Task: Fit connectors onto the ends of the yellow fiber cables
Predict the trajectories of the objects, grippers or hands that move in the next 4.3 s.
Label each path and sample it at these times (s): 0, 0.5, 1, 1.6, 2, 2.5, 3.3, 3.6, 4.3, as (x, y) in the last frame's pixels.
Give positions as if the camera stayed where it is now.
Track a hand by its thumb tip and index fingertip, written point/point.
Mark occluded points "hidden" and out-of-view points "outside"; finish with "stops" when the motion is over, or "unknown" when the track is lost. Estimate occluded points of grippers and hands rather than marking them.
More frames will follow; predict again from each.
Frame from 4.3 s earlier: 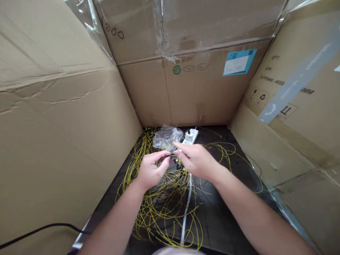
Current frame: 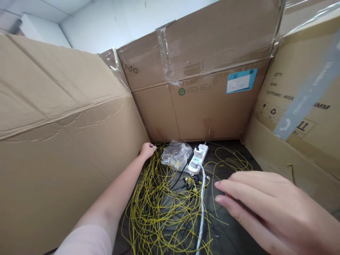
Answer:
yellow fiber cable: hidden hidden (152, 156) (155, 157) (154, 164) (210, 197) (162, 171) (158, 173) (159, 176)
left hand: (156, 148)/(155, 149) (153, 139)/(151, 138) (154, 144)/(150, 142) (156, 144)/(152, 144) (176, 166)/(173, 165) unknown

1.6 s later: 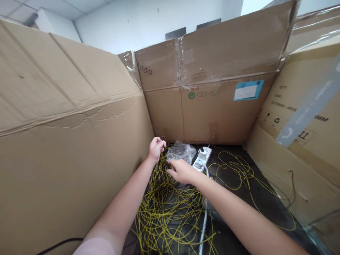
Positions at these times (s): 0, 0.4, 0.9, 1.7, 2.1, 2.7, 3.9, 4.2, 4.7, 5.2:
yellow fiber cable: (163, 154) (166, 159) (212, 197) (169, 167) (164, 170) (165, 172) (175, 160) (200, 179) (206, 192) (205, 193)
left hand: (165, 142)/(161, 142) (188, 162)/(185, 160) unknown

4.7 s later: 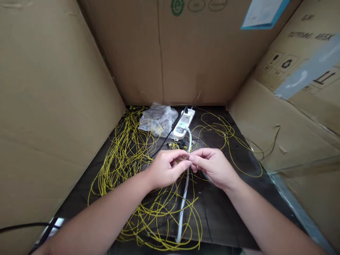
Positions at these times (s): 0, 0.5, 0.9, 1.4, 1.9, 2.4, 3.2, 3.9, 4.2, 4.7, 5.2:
yellow fiber cable: (190, 161) (188, 162) (187, 159) (185, 161) (184, 152) (186, 152) (187, 162) (214, 150) (206, 159) (198, 148) (214, 111)
small black connector: hidden hidden hidden (185, 157) (179, 154) (181, 155) (185, 158) (180, 153) (180, 151) (181, 152) (176, 145)
left hand: (190, 165)/(193, 158) (188, 158)/(190, 163) (186, 158)/(185, 165) (187, 161)/(183, 172) (181, 154)/(177, 162) (184, 153)/(183, 161) (187, 161)/(189, 157) (182, 157)/(184, 154) (181, 156)/(183, 152) (180, 155)/(183, 150) (176, 149)/(179, 146)
right hand: (191, 158)/(191, 161) (190, 161)/(186, 150) (189, 157)/(187, 156) (187, 163)/(185, 162) (189, 150)/(186, 151) (191, 146)/(188, 144) (189, 156)/(189, 162) (286, 125)/(277, 133) (231, 138)/(229, 133) (205, 146)/(202, 151) (233, 134)/(229, 129)

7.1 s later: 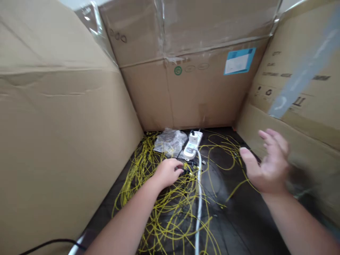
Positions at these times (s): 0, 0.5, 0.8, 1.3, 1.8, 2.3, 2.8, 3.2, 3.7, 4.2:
yellow fiber cable: hidden hidden hidden hidden hidden (143, 137) (142, 119) (164, 160) (196, 171) (192, 171)
left hand: (183, 171)/(184, 168) (148, 137)/(149, 138) (150, 141)/(151, 139) (149, 133)/(146, 133) (149, 135)/(149, 134) (146, 127)/(145, 126) (135, 93)/(135, 94) (175, 114)/(175, 111) (197, 175)/(200, 164) (191, 169)/(194, 172)
right hand: (241, 151)/(257, 132) (236, 148)/(244, 135) (231, 150)/(235, 140) (227, 150)/(229, 143) (225, 152)/(226, 144) (227, 152)/(228, 144) (227, 153)/(228, 145) (223, 156)/(223, 148) (200, 172)/(197, 171) (195, 170)/(194, 166)

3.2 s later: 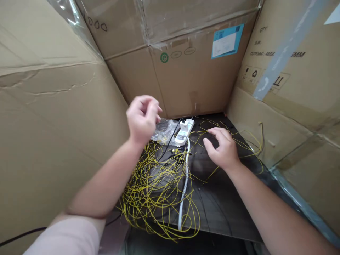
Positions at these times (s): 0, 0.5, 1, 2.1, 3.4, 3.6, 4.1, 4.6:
yellow fiber cable: (149, 145) (182, 154) (178, 154) (176, 151) (188, 114) (184, 135) (180, 116) (194, 124)
small black connector: hidden (184, 153) (180, 151) (178, 148) (133, 124) (129, 119) (162, 122) (178, 148)
left hand: (155, 104)/(157, 100) (184, 158)/(187, 149) (179, 154)/(182, 156) (177, 151)/(179, 154) (135, 124)/(136, 122) (133, 120)/(135, 116) (161, 126)/(164, 121) (177, 149)/(181, 150)
right hand: (207, 140)/(207, 132) (187, 155)/(184, 154) (181, 154)/(182, 151) (180, 150)/(178, 148) (306, 85)/(305, 96) unknown

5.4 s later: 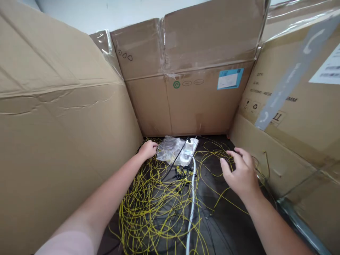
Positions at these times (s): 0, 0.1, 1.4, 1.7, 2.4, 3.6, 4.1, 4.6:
yellow fiber cable: hidden hidden (142, 129) (144, 125) (186, 175) (187, 174) (194, 170) (195, 174)
small black connector: hidden hidden (129, 104) (138, 68) (188, 172) (187, 171) (184, 169) (193, 173)
left hand: (157, 147)/(160, 147) (158, 147)/(161, 147) (131, 104)/(131, 105) (137, 71)/(136, 74) (187, 177)/(189, 174) (187, 175)/(190, 174) (184, 170)/(187, 167) (193, 178)/(198, 175)
right hand: (223, 159)/(227, 151) (222, 159)/(225, 153) (219, 161)/(221, 155) (219, 162)/(221, 155) (190, 176)/(186, 178) (191, 174)/(193, 183) (203, 173)/(201, 179) (197, 176)/(196, 183)

